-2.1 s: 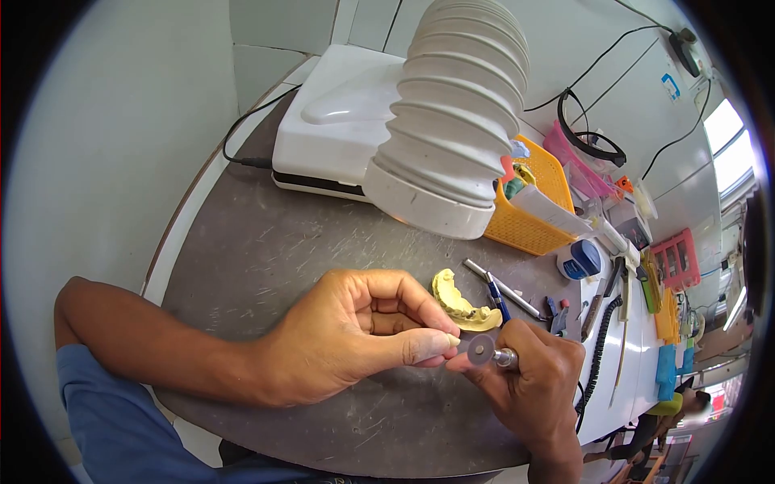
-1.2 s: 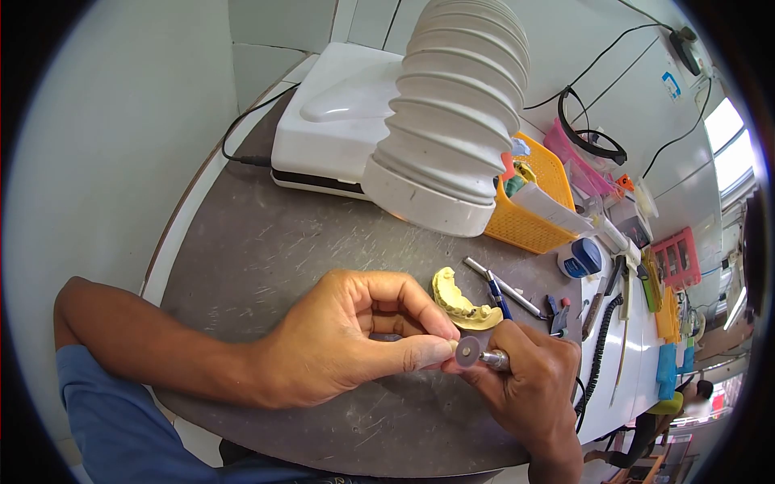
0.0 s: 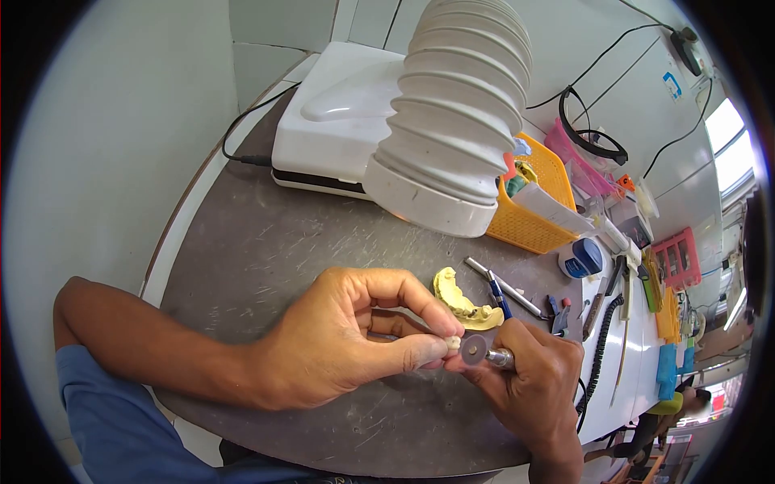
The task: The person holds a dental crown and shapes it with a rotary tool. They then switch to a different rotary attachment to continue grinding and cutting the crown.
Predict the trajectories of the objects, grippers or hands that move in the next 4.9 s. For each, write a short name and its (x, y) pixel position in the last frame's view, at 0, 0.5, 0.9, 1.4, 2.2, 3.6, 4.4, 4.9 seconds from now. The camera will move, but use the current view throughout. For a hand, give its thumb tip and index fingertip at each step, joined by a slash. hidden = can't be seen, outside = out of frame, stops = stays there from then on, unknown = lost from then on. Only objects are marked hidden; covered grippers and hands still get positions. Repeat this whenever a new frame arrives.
left hand: (438, 354)/(447, 333) (444, 355)/(448, 305) (446, 354)/(447, 306) (444, 355)/(444, 308) (440, 347)/(445, 309) (440, 347)/(452, 330) (437, 354)/(449, 335) (438, 358)/(449, 336)
right hand: (448, 364)/(507, 364) (447, 363)/(502, 363) (446, 366)/(500, 365) (445, 366)/(500, 363) (451, 363)/(504, 360) (443, 365)/(500, 360) (446, 367)/(489, 355) (441, 368)/(499, 366)

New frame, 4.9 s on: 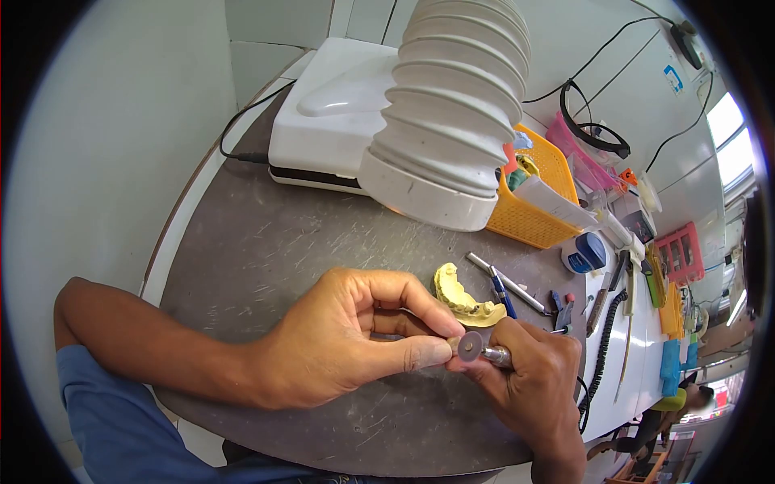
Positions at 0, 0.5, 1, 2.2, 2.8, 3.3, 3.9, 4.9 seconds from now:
metal rotary handpiece with cutting disc: (498, 356) (497, 358) (498, 359) (502, 355) (499, 358) (497, 359) (506, 351) (512, 350)

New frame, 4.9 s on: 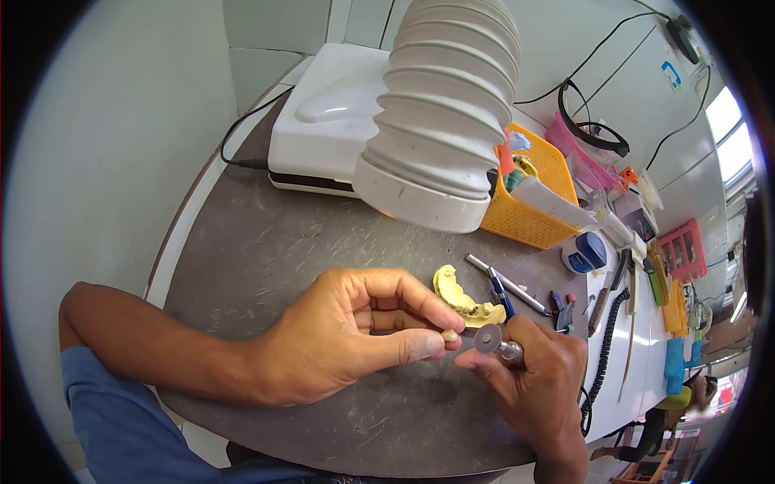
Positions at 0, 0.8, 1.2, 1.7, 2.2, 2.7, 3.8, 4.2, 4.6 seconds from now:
small ivory dental crown: (449, 335) (451, 334) (450, 336) (452, 346) stops
metal rotary handpiece with cutting disc: (511, 351) (514, 353) (513, 354) (498, 362) stops
left hand: (437, 343)/(450, 328) (435, 336)/(454, 323) (434, 334)/(452, 323) (440, 344)/(453, 332) (440, 346)/(448, 337) (441, 348)/(449, 339) stops
right hand: (451, 366)/(504, 350) (452, 370)/(508, 350) (451, 370)/(509, 354) (441, 379)/(504, 369) (441, 379)/(495, 366) (440, 378)/(498, 369) (443, 371)/(502, 369) stops

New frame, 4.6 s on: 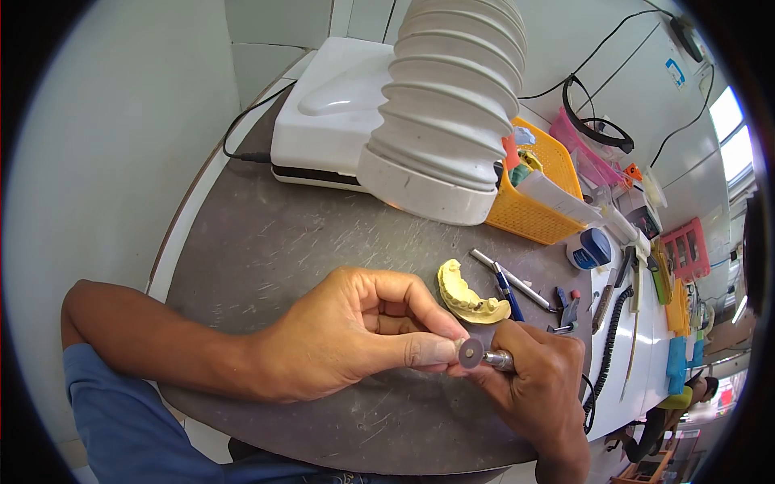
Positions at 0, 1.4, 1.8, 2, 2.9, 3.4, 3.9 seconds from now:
metal rotary handpiece with cutting disc: (500, 359) (502, 359) (502, 359) (507, 358) (508, 356) (506, 356) (586, 334)
right hand: (449, 370)/(507, 367) (446, 371)/(508, 365) (447, 371)/(509, 366) (450, 370)/(508, 361) (450, 367)/(507, 360) (451, 367)/(506, 362) (527, 332)/(572, 339)

